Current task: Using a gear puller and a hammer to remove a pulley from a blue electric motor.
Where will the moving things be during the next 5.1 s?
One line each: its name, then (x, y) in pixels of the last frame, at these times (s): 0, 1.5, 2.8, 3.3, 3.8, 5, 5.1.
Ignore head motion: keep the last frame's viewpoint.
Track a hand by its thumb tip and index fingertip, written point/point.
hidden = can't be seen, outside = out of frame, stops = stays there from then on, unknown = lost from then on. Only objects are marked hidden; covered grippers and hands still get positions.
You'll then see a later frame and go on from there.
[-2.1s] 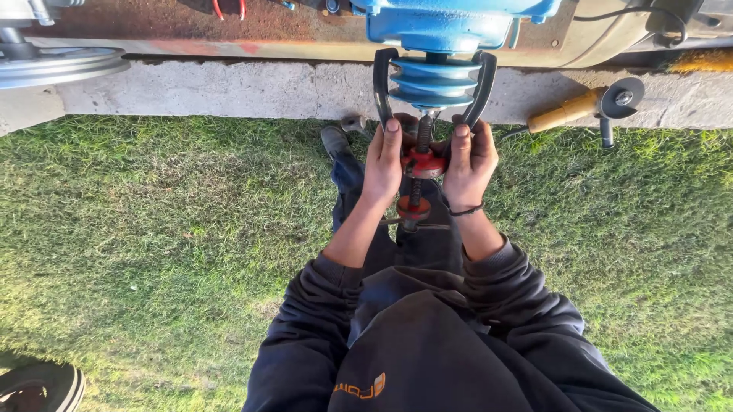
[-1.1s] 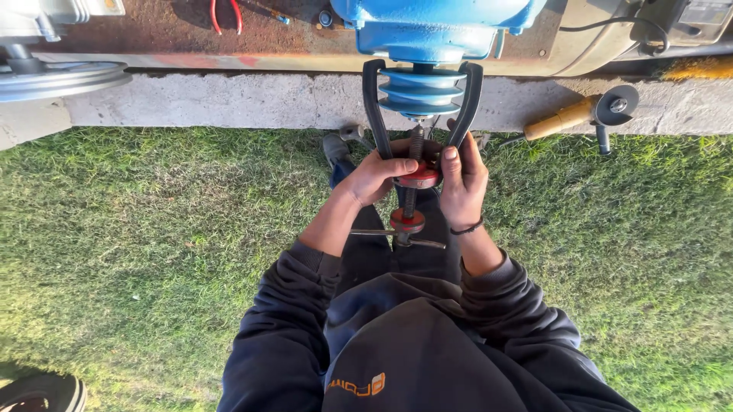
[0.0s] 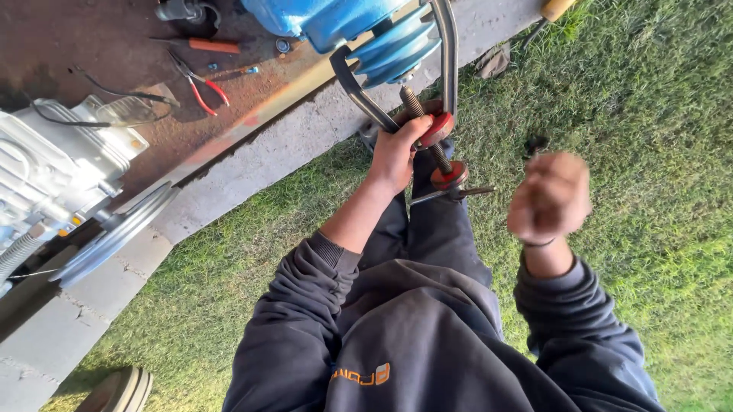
right hand: (524, 178)/(525, 176) (495, 196)/(474, 170) (502, 186)/(463, 143) (435, 217)/(494, 154) (500, 178)/(430, 171) (446, 235)/(474, 160) (459, 234)/(477, 155)

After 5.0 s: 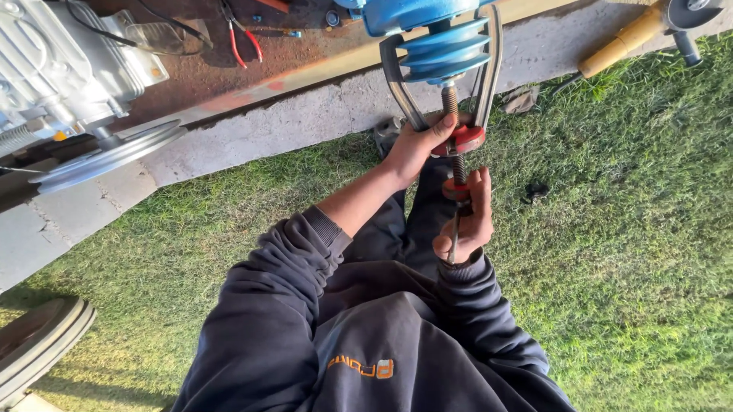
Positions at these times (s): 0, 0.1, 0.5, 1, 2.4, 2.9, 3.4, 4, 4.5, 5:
gear puller with red hub: (462, 140) (458, 138) (458, 137) (468, 137) (475, 135) (485, 133) (489, 133) (488, 130) (486, 133) (480, 136)
left hand: (450, 119)/(466, 120) (448, 116)/(464, 118) (448, 112)/(467, 108) (461, 123)/(477, 117) (465, 165)/(448, 163) (473, 168)/(435, 132) (486, 148)/(449, 127) (475, 163)/(438, 119) (473, 157)/(443, 121) (471, 155)/(446, 122)
right hand: (433, 243)/(480, 180) (446, 246)/(484, 176) (424, 214)/(482, 159) (432, 209)/(483, 164) (474, 185)/(493, 157) (476, 185)/(503, 157) (506, 180)/(499, 156) (517, 190)/(504, 156) (514, 185)/(505, 160) (514, 180)/(491, 159)

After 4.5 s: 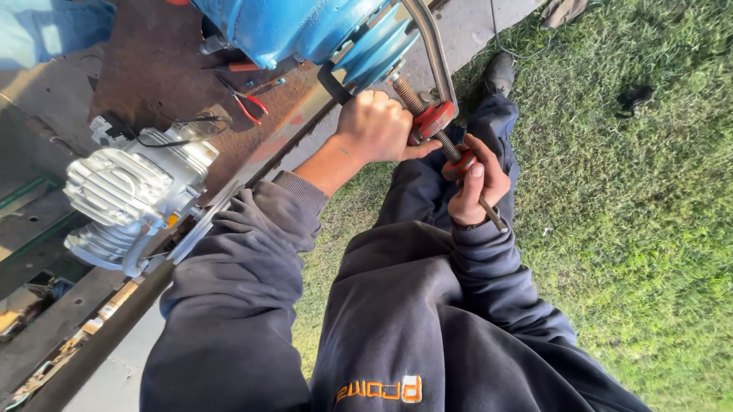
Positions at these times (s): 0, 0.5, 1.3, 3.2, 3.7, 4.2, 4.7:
gear puller with red hub: (434, 120) (432, 124) (435, 123) hidden (450, 119) (462, 127) (484, 133)
right hand: (477, 164)/(469, 136) (484, 154)/(459, 138) (508, 217)/(477, 181) unknown

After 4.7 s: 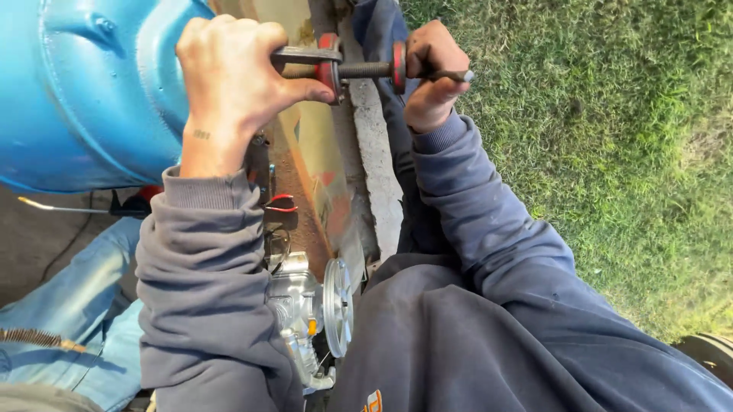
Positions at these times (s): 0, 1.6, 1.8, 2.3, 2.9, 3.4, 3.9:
gear puller with red hub: (330, 69) (336, 30) (323, 25) (318, 21) (313, 29) (312, 35) (312, 51)
left hand: (331, 100)/(275, 62) (342, 61)/(292, 57) (352, 67)/(303, 65) (349, 66)/(298, 62) outside (241, 28)/(241, 30) (241, 47)/(239, 47)
right hand: (469, 92)/(421, 68) (471, 37)/(414, 16) (464, 56)/(410, 23) (455, 48)/(406, 21) (430, 23)/(404, 28) outside/(396, 16) outside/(389, 18)

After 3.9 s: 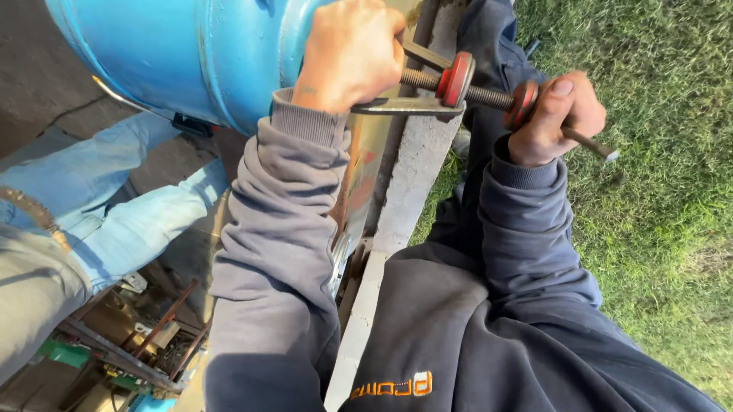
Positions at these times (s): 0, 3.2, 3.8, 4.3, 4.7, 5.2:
gear puller with red hub: (456, 81) (456, 81) (446, 81) (451, 91) (447, 95) (413, 47)
right hand: (571, 80)/(545, 98) (558, 85)/(534, 99) (514, 139)/(542, 112) (506, 156)/(553, 100) (501, 165)/(534, 115) (465, 140)/(501, 87)

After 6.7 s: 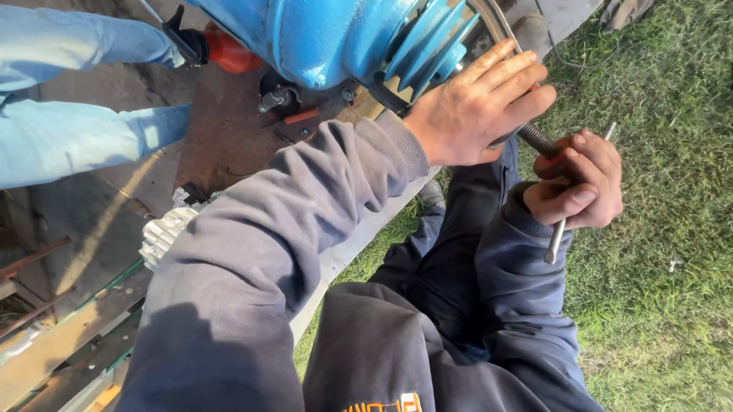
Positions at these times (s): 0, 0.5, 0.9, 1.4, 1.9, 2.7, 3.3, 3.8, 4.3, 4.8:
gear puller with red hub: (527, 132) (544, 126) (539, 116) (549, 110) (544, 113) hidden hidden (445, 51) (442, 98) (435, 109)
small sledge hammer: hidden hidden hidden hidden hidden (468, 166) (449, 196) (490, 221) (584, 243) (554, 237)
left hand: (499, 150)/(548, 94) (509, 145)/(593, 76) (509, 145)/(602, 73) (521, 137)/(587, 76) (516, 133)/(580, 81) (351, 131)/(379, 91) unknown
right hand: (590, 186)/(570, 149) (558, 228)/(588, 174) (563, 207)/(583, 169) (581, 235)/(606, 156) (575, 224)/(602, 160) (459, 200)/(465, 195) (455, 198)/(459, 186) (482, 244)/(491, 236) (538, 211)/(532, 213) (495, 225)/(493, 231)

